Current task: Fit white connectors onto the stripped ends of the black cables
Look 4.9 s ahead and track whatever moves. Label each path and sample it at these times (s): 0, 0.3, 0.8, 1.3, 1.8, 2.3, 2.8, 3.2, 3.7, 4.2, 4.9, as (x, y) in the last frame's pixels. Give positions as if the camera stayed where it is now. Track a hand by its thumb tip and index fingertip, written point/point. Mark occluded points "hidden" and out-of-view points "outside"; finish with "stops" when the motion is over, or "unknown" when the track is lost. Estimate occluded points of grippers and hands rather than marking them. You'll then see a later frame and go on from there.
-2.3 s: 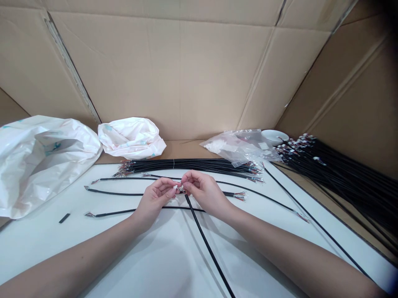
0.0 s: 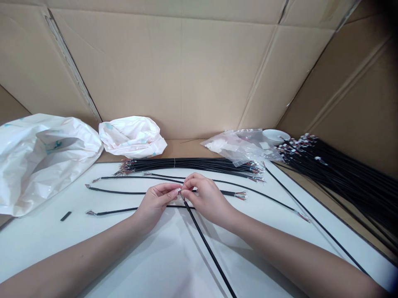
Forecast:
left hand: (179, 191)/(182, 187) (179, 191)/(181, 186) (181, 193)/(182, 188) (180, 193)/(181, 188) (179, 192)/(181, 187) (178, 191)/(177, 185) (177, 190)/(177, 181) (177, 190)/(178, 181) (177, 189)/(179, 182) (176, 189)/(185, 182) (178, 190)/(178, 179)
right hand: (185, 191)/(184, 198) (182, 191)/(183, 194) (183, 194)/(185, 197) (185, 193)/(187, 199) (183, 188)/(185, 193) (184, 186)/(185, 191) (186, 184)/(188, 190) (185, 189)/(187, 184) (186, 186)/(190, 175) (183, 186)/(184, 182) (185, 189)/(184, 181)

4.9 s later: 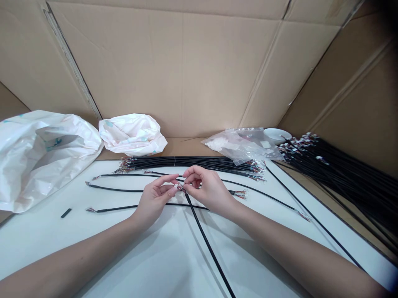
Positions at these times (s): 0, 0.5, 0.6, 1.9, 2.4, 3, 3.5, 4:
left hand: (178, 188)/(178, 177) (179, 190)/(179, 179) (180, 190)/(180, 179) (180, 191)/(179, 182) (181, 191)/(180, 184) stops
right hand: (185, 187)/(184, 179) (191, 189)/(186, 181) (191, 190)/(185, 181) (193, 191)/(185, 181) (191, 191)/(185, 181) (188, 188)/(188, 177) (183, 187)/(183, 188) (182, 187)/(182, 191)

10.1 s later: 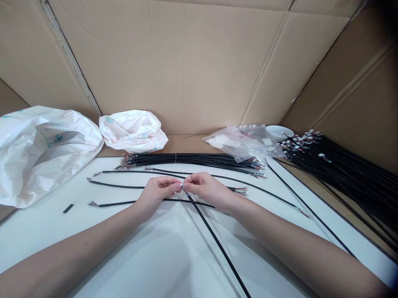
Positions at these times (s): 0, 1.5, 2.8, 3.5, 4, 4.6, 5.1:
left hand: (181, 185)/(182, 186) (184, 192)/(183, 187) (184, 193)/(182, 190) (183, 191)/(182, 187) (181, 187)/(181, 183) (182, 187)/(181, 185) (183, 190)/(181, 189)

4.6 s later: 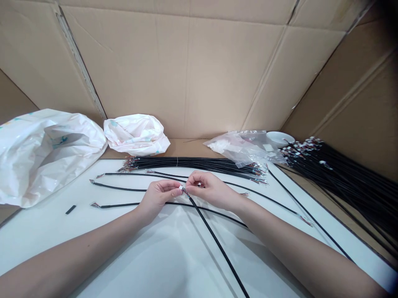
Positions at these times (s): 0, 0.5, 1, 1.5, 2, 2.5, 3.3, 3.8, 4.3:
long black cable: (218, 244) (219, 245) (216, 240) (210, 229) (210, 231) (208, 226) (208, 230) (208, 230) (210, 232)

